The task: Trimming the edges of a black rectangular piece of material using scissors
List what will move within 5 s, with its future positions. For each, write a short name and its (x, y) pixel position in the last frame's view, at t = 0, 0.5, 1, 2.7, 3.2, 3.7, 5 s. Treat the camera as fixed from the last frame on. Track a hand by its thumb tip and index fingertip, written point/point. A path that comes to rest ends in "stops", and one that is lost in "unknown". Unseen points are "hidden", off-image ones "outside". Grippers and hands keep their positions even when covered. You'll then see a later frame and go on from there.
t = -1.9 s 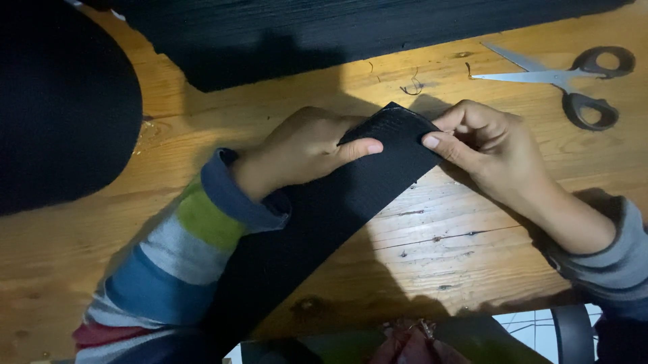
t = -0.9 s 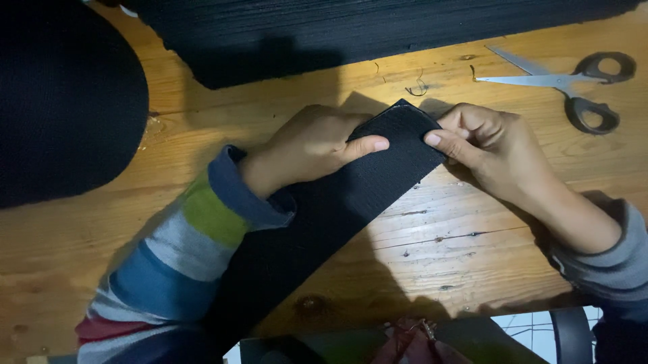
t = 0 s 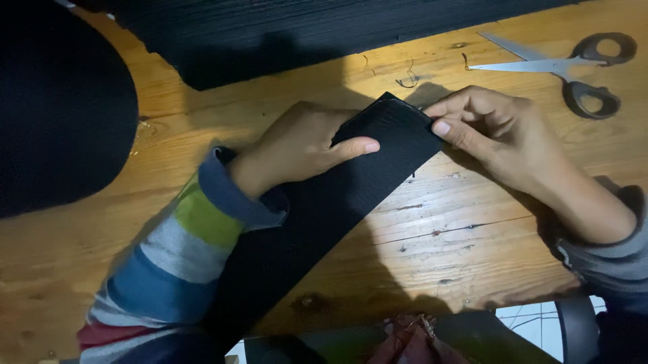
long black rectangular piece of material: (315, 217) (315, 219) (316, 219) (311, 217) (310, 213) (306, 216) (300, 212)
black-handled scissors: (557, 66) (557, 66) (557, 66) (552, 62) (559, 65) (568, 111) (475, 155)
left hand: (376, 145)/(371, 133) (374, 147)/(378, 127) (376, 145)/(377, 131) (368, 136)/(355, 137) (367, 135)/(345, 137) (365, 134)/(323, 136) (354, 129)/(338, 133)
right hand: (437, 132)/(426, 116) (427, 131)/(425, 125) (418, 131)/(422, 130) (568, 93)/(568, 65) (571, 97)/(578, 79) (568, 130)/(556, 122) (491, 205)/(488, 204)

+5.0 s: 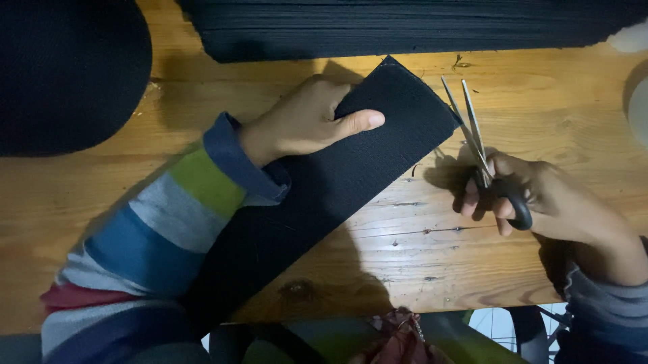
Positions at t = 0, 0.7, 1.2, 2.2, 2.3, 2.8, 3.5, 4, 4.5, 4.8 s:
black-handled scissors: (481, 157) (480, 155) (470, 152) (467, 153) (467, 152) (466, 154) (464, 153) stops
left hand: (379, 117)/(357, 123) (380, 119)/(358, 122) (378, 116)/(351, 122) (378, 117)/(346, 122) (379, 117)/(349, 121) (380, 117)/(366, 106) (379, 119)/(352, 124) stops
right hand: (488, 205)/(481, 207) (487, 191)/(480, 195) (466, 208)/(458, 195) (466, 210)/(463, 197) (463, 211)/(460, 198) (461, 210)/(462, 206) (460, 205)/(456, 197) (460, 204)/(455, 198) (466, 200)/(456, 195) (466, 197)/(466, 200)

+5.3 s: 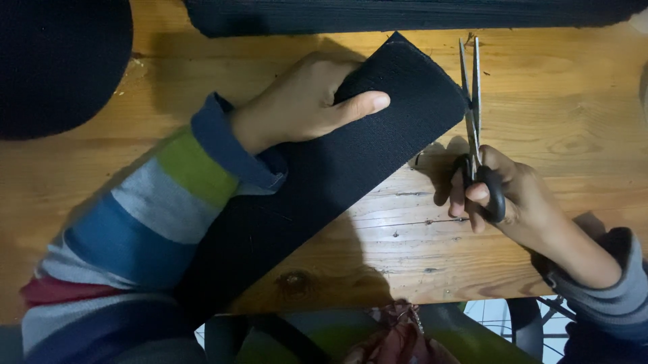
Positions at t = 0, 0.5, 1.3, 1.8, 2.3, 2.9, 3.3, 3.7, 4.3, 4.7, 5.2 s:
right hand: (473, 188)/(471, 191) (474, 200)/(465, 194) (479, 197)/(457, 188) (478, 195)/(454, 186) (476, 193)/(457, 189) (473, 190)/(468, 193) (471, 190)/(463, 191) (468, 191)/(461, 187) (476, 194)/(461, 196) stops

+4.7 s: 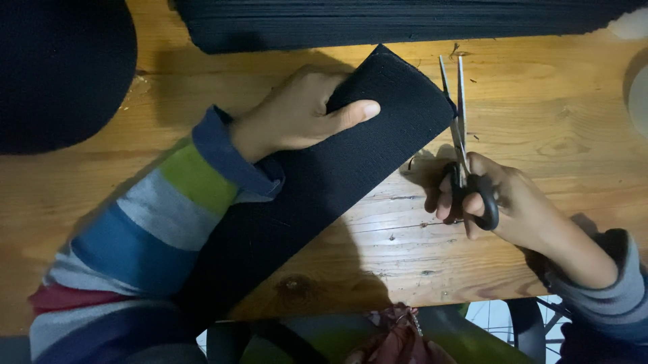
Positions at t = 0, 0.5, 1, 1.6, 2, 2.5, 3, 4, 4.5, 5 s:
right hand: (467, 200)/(449, 197) (462, 198)/(449, 197) (460, 195)/(448, 190) (467, 192)/(448, 190) (466, 193)/(451, 194) (462, 195)/(463, 198) (460, 192)/(461, 198) (468, 198)/(449, 197) stops

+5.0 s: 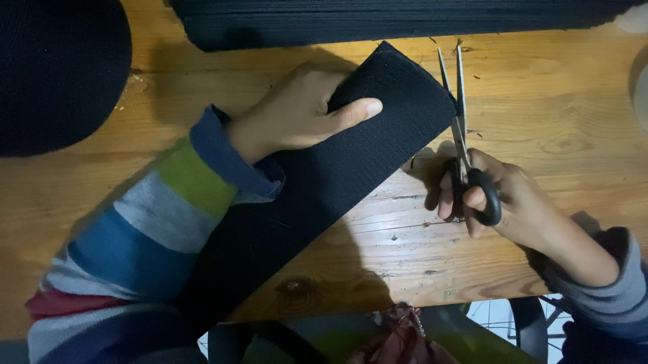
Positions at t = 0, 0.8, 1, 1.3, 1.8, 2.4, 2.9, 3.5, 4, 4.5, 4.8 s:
black-handled scissors: (460, 142) (461, 141) (461, 141) (460, 140) (461, 140) (462, 140) (474, 128) (464, 140) stops
right hand: (472, 195)/(451, 195) (470, 193)/(450, 190) (470, 192)/(460, 193) (468, 194)/(454, 192) (464, 191)/(464, 195) (462, 190)/(464, 199) (472, 180)/(468, 189) (471, 194)/(447, 195) stops

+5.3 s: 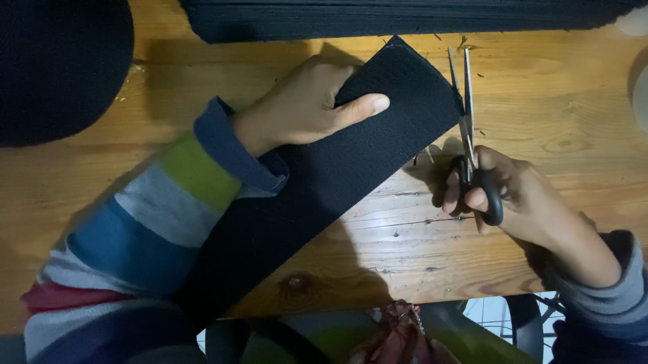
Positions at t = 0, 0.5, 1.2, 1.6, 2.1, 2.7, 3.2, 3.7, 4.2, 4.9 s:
long black rectangular piece of material: (311, 181) (313, 183) (322, 185) (324, 177) (319, 188) stops
black-handled scissors: (468, 143) (481, 138) (464, 143) (475, 146) (493, 148) (492, 147) (482, 143) stops
left hand: (384, 100)/(369, 101) (386, 102)/(356, 105) (388, 117)/(357, 116) (391, 110)/(355, 113) (394, 116)/(338, 103) (395, 113)/(338, 99) (395, 112)/(343, 103) (395, 112)/(341, 100) stops
right hand: (463, 196)/(453, 187) (485, 184)/(480, 164) (484, 212)/(494, 160) (491, 179)/(468, 164) (503, 201)/(480, 176) (502, 195)/(479, 178) (495, 191)/(469, 178) (487, 194)/(472, 182) (480, 194)/(488, 191) (477, 196)/(466, 174)

